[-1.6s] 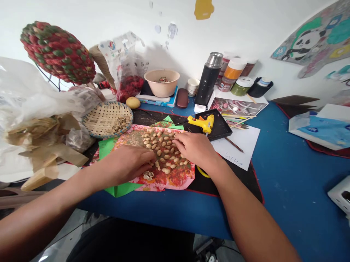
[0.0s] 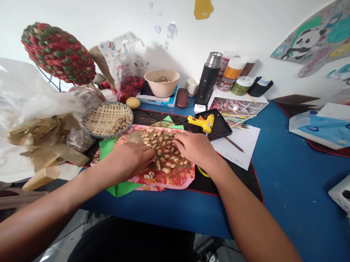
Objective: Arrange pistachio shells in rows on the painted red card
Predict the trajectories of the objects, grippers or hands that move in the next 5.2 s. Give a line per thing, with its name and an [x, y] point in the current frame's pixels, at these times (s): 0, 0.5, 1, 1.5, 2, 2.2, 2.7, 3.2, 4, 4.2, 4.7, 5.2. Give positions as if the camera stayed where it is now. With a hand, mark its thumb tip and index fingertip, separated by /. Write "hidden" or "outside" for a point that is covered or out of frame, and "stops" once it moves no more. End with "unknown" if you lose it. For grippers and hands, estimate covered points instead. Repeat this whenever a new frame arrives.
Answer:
pistachio shell: [154, 160] [151, 164] hidden hidden hidden hidden hidden hidden hidden hidden hidden [146, 161]
pistachio shell: [151, 174] [151, 174] [151, 174] [151, 175] [152, 168] [153, 166] hidden hidden hidden hidden hidden [142, 169]
left hand: [151, 159]/[145, 165] [150, 164]/[146, 166] [151, 173]/[155, 178] [152, 171]/[154, 176] [151, 168]/[151, 172] [148, 164]/[147, 169] [144, 170]/[143, 174] [148, 171]/[144, 173] [151, 169]/[148, 172] [152, 170]/[148, 170] [146, 161]/[141, 163] [137, 141]/[135, 142]

